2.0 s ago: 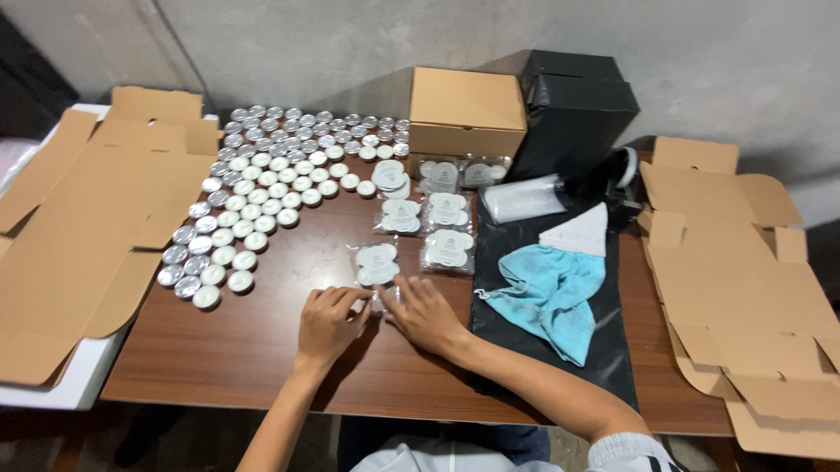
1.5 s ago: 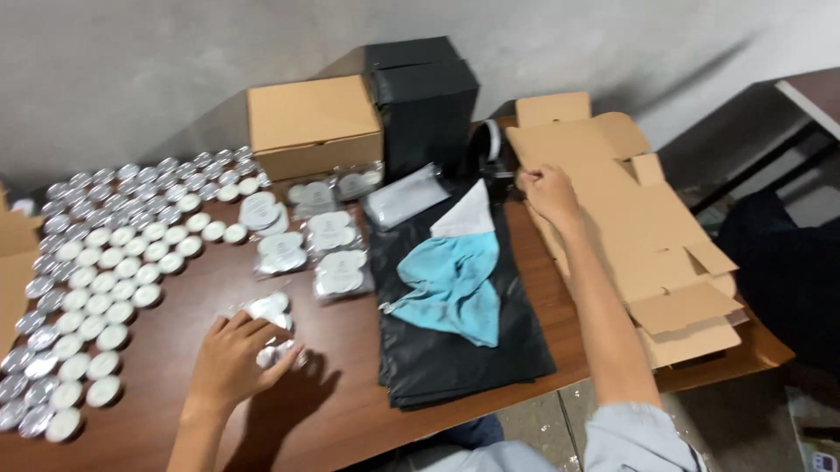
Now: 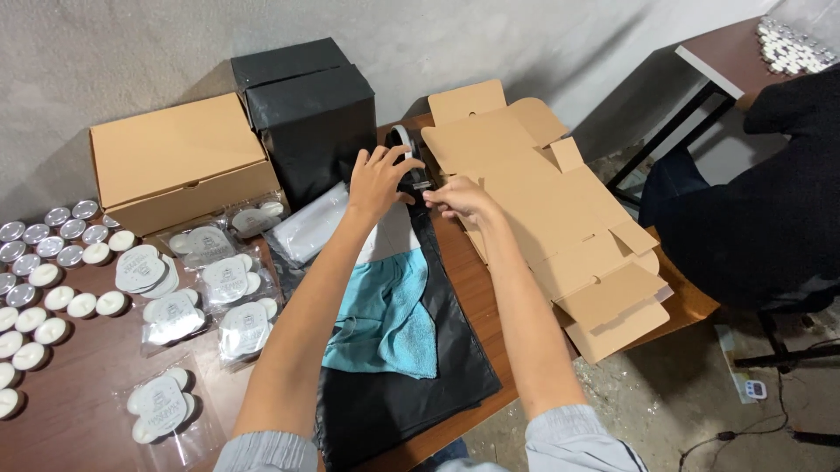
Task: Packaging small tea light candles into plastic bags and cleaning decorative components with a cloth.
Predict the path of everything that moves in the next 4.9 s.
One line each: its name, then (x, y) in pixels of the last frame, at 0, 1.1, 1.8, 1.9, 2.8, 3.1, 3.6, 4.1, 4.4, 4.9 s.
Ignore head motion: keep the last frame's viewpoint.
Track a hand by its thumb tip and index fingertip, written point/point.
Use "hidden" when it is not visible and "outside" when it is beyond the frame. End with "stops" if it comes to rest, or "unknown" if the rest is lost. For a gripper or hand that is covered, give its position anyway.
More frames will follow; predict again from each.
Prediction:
clear bag of four tea lights with label: (161, 406) (170, 400) (163, 432) (182, 456) (229, 440) (239, 427) (251, 424) stops
left hand: (419, 200)/(415, 164) (148, 404)/(156, 393) outside outside (163, 419)/(167, 409) (185, 436)/(162, 399) (209, 454)/(206, 443) (211, 443)/(226, 437) stops
right hand: (421, 194)/(426, 204) (271, 378)/(249, 336) (204, 430)/(183, 388) (200, 429)/(198, 349) (228, 398)/(225, 334) (241, 382)/(241, 323) (257, 392)/(249, 395) (232, 419)/(225, 410) (241, 426)/(236, 423) (241, 441)/(251, 393)

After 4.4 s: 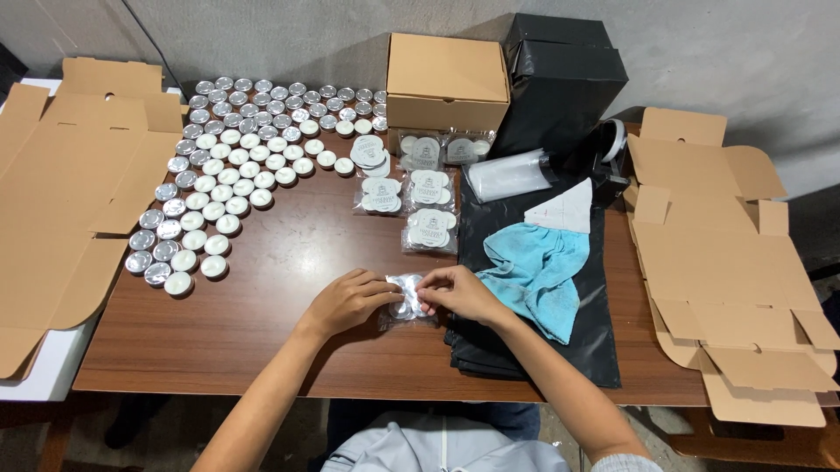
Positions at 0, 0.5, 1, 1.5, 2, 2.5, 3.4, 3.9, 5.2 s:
clear bag of four tea lights with label: (408, 299) (408, 299) (409, 299) (412, 298) (408, 309) (406, 302) (408, 316) (377, 191) (382, 187)
white tea light candle: (344, 167) (344, 167) (344, 167) (344, 167) (344, 167) (344, 167) (344, 167) (344, 167) (338, 210)
left hand: (386, 297)/(394, 301) (384, 297)/(396, 303) (388, 297)/(398, 300) (387, 298)/(393, 302) (385, 305)/(403, 315) (383, 311)/(379, 304) (392, 309)/(390, 296) (356, 201)/(367, 191) (335, 233)/(341, 215)
right hand: (419, 294)/(413, 291) (415, 304)/(426, 277) (417, 296)/(426, 281) (435, 321)/(430, 302) (417, 324)/(417, 289) (425, 313)/(411, 302) (407, 302)/(403, 281) (388, 202)/(386, 197) (486, 242)/(484, 228)

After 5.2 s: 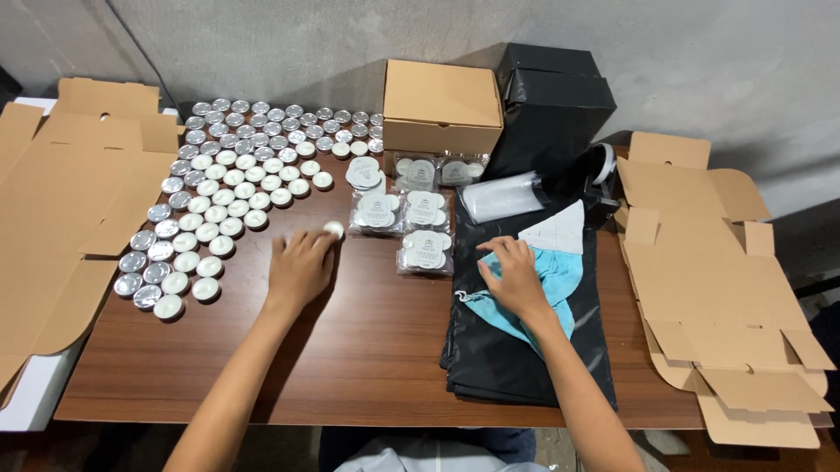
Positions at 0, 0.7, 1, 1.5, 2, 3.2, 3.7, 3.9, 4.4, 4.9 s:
white tea light candle: (333, 231) (411, 318) (409, 317) (409, 317) (409, 317) (409, 317) (409, 318) (408, 315) (523, 254) (517, 254)
empty clear plastic bag: hidden (500, 198) (504, 197) (570, 173) (490, 255) (430, 252) (428, 247) (430, 246) (432, 236) (429, 236)
left hand: (330, 254)/(336, 236) (407, 340)/(416, 334) (407, 297)/(409, 299) (399, 264)/(405, 264) (384, 259)/(390, 262) (408, 262)/(413, 244) (410, 238)/(414, 234) (415, 249)/(416, 236) (451, 257)/(456, 249) (504, 317)/(503, 280)
right hand: (481, 263)/(479, 250) (534, 189)/(545, 185) (543, 187)/(548, 184) (615, 181)/(610, 183) (522, 257)/(528, 255) (442, 265)/(458, 254) (405, 330)/(412, 294) (407, 327)/(413, 306) (517, 263)/(525, 246) (511, 259)/(522, 248)

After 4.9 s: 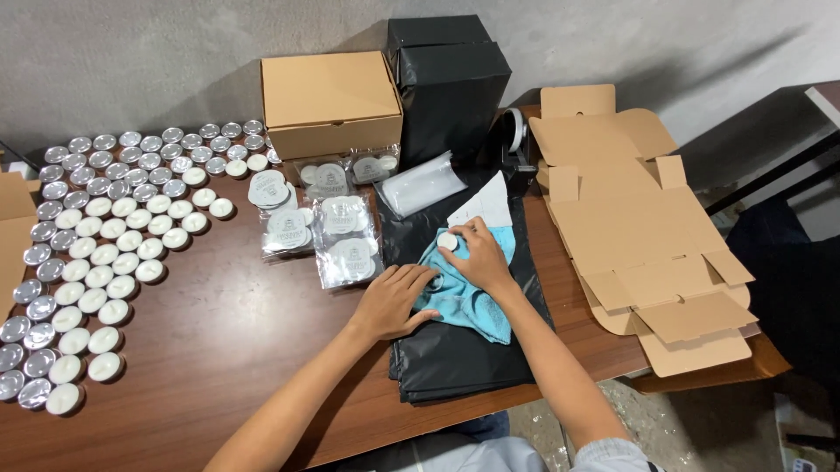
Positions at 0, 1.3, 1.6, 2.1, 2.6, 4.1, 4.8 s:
left hand: (441, 314)/(435, 275) (444, 331)/(441, 274) stops

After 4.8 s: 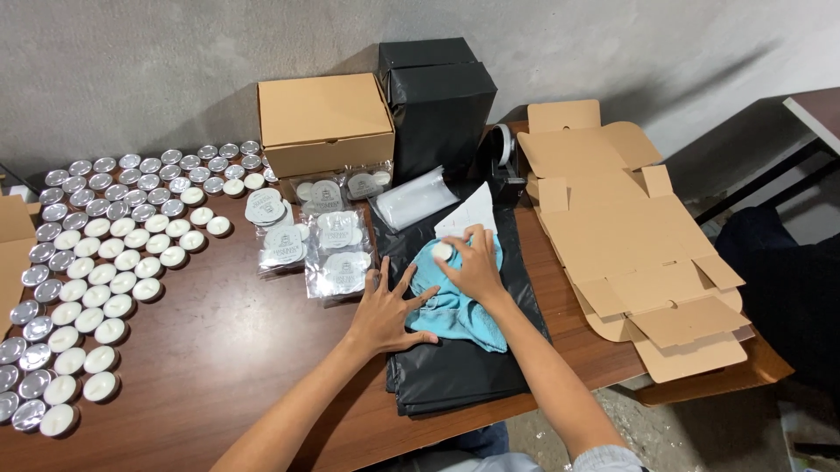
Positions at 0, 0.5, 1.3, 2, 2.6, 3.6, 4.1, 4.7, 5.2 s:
white tea light candle: (444, 252) (438, 256) (436, 264) (439, 263) (440, 259) (433, 267) (442, 254) (437, 266) (440, 263)
right hand: (436, 258)/(447, 246) (433, 265)/(439, 251) (431, 279)/(436, 255) (433, 271)/(435, 259) (431, 269)/(432, 251) (423, 278)/(426, 256) (433, 263)/(438, 244) (434, 275)/(429, 257) (436, 269)/(433, 263)

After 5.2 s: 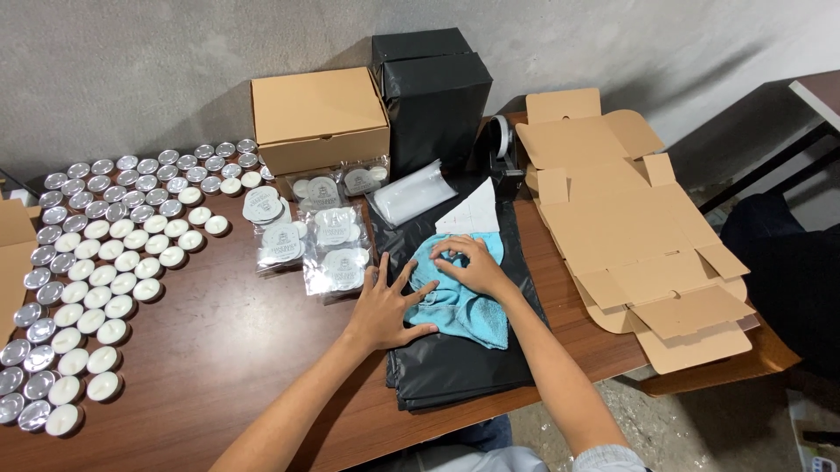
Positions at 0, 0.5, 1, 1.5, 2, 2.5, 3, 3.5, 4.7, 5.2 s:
right hand: (434, 263)/(431, 257) (435, 263)/(434, 245) (427, 273)/(431, 253) (430, 268)/(433, 249) (428, 265)/(429, 246) (431, 265)/(432, 253) (430, 268)/(439, 241) (430, 270)/(433, 249) (434, 266)/(430, 242) (428, 274)/(434, 253)

